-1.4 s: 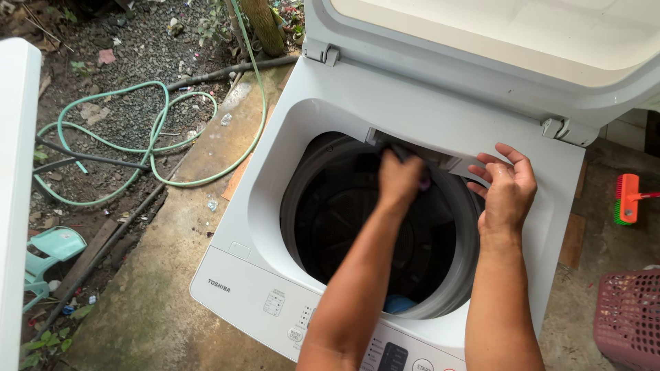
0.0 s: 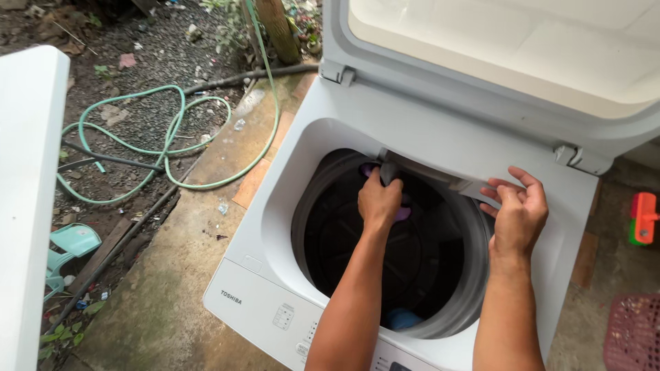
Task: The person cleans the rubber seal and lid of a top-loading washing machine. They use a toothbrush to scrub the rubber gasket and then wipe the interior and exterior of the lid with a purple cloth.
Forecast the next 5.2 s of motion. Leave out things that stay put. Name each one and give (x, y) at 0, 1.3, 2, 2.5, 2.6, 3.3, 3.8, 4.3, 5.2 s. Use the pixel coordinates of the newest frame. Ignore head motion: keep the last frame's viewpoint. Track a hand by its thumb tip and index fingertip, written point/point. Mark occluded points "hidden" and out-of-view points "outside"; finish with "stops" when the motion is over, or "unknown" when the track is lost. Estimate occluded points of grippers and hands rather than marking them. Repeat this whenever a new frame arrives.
purple and grey cloth: (390, 185) (459, 205) (442, 214) (397, 216) (391, 216) (407, 214) (430, 182) (414, 218) (503, 156)
left hand: (394, 181)/(386, 173) (455, 208)/(454, 187) (443, 210)/(443, 191) (423, 218)/(423, 213) (425, 220)/(428, 215) (404, 173)/(391, 175) (425, 164)/(427, 155) (404, 205)/(404, 200) (522, 182)/(517, 170)
right hand: (505, 189)/(510, 170) (504, 187)/(508, 169) (503, 186)/(505, 169) (490, 180)/(488, 167) (488, 178)/(486, 165) (472, 192)/(476, 177) (494, 199)/(494, 180) (521, 192)/(520, 175) (559, 269)/(562, 248)

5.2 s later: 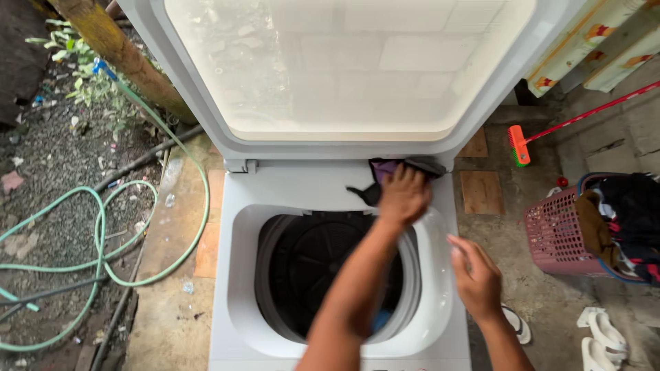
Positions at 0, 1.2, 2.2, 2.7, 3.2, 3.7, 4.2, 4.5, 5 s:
purple and grey cloth: (400, 173) (332, 177) (378, 179) (430, 181) (385, 168) (429, 165) (445, 191) (448, 173) (443, 178)
left hand: (419, 188)/(413, 179) (351, 184)/(342, 187) (405, 190)/(394, 185) (442, 201)/(434, 198) (401, 181)/(391, 173) (447, 177)/(434, 169) (452, 212)/(444, 199) (460, 200)/(451, 191) (437, 197)/(427, 178)
right hand: (458, 252)/(455, 237) (452, 175)/(460, 173) (470, 173)/(459, 172) (474, 177)/(454, 174) (482, 189)/(471, 185) (473, 185)/(463, 179) (477, 195)/(475, 186) (477, 187)/(475, 182) (470, 202)/(466, 188)

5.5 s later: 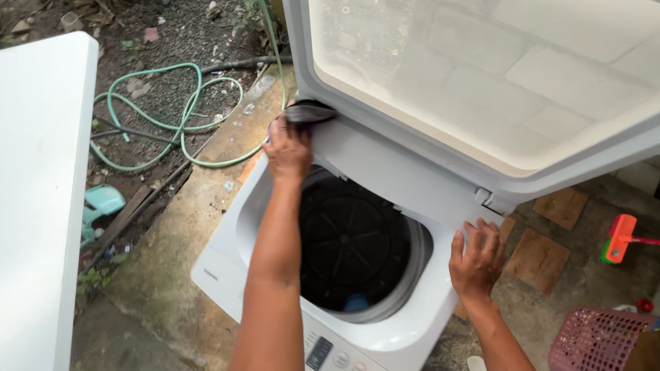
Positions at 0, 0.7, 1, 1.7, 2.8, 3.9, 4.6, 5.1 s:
purple and grey cloth: (305, 115) (306, 89) (307, 89) (321, 105) (478, 166) outside outside outside
left hand: (303, 132)/(290, 122) (326, 106)/(316, 94) (326, 98)/(319, 87) (334, 108)/(331, 113) (473, 181)/(472, 185) outside outside outside
right hand: (457, 235)/(465, 226) (457, 238)/(463, 230) (456, 236)/(462, 229) (452, 234)/(459, 226) outside outside outside outside

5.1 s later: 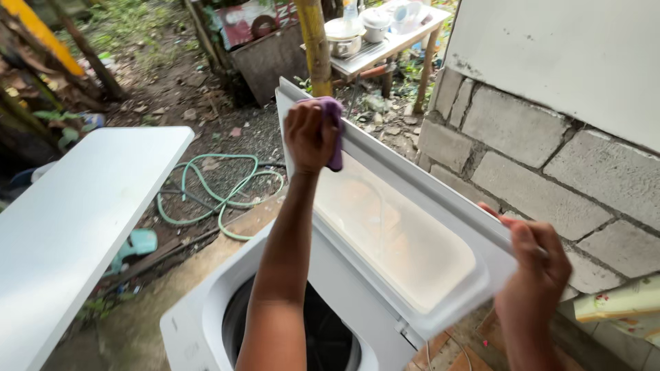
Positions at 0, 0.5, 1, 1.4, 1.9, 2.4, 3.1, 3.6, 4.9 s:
purple and grey cloth: (328, 126) (283, 91) (305, 131) (305, 130) (291, 91) (296, 102) (309, 134) (351, 158) (293, 125)
left hand: (329, 114)/(325, 110) (274, 88)/(273, 86) (282, 122)/(293, 119) (314, 132)/(301, 123) (303, 109)/(286, 98) (301, 106)/(292, 98) (307, 131)/(306, 134) (334, 155)/(336, 152) (295, 110)/(294, 114)
right hand: (521, 226)/(509, 233) (542, 228)/(526, 238) (537, 231)/(522, 241) (545, 229)/(529, 238) (544, 232)/(525, 237) (543, 233)/(524, 236) (505, 214)/(514, 203) (415, 184)/(445, 167) (413, 189)/(443, 179)

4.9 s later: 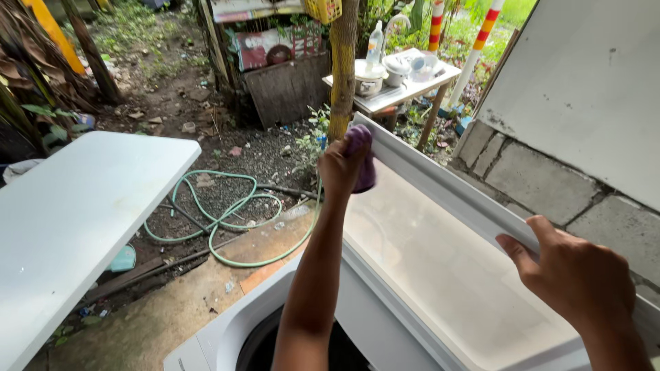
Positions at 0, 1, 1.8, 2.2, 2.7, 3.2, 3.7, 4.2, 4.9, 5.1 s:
purple and grey cloth: (360, 157) (387, 159) (356, 130) (469, 213) (640, 352) outside outside (608, 334) (576, 353) outside
left hand: (366, 142)/(362, 146) (387, 150)/(383, 145) (361, 119)/(349, 124) (471, 210)/(463, 193) (630, 363)/(636, 358) outside outside (632, 360)/(597, 339) outside/(566, 360) outside
right hand: (507, 244)/(538, 237) (512, 240)/(545, 235) outside/(624, 300) outside/(634, 281) outside/(603, 285) outside/(618, 299) outside/(655, 294) outside outside/(646, 292) outside/(642, 299)

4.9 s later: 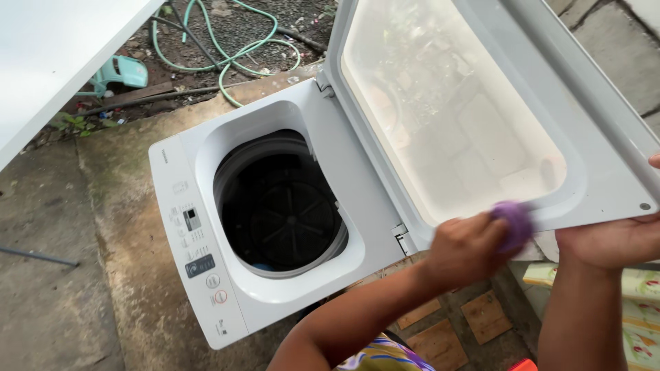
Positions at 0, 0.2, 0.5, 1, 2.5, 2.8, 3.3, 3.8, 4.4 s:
purple and grey cloth: (513, 225) (419, 242) (490, 231) (483, 224) (513, 191) (496, 192) (473, 212) (473, 207) (412, 117)
left hand: (516, 247)/(500, 228) (433, 250)/(422, 241) (498, 251)/(491, 226) (500, 239)/(484, 222) (494, 184)/(504, 182) (482, 183)/(483, 182) (459, 217)/(461, 215) (466, 211)/(461, 208) (413, 118)/(408, 113)
right hand: outside/(620, 168) outside/(610, 177) outside/(611, 194) outside/(612, 210) outside/(620, 205) outside/(619, 205) outside/(609, 210) outside/(617, 211) (641, 204)/(614, 193)

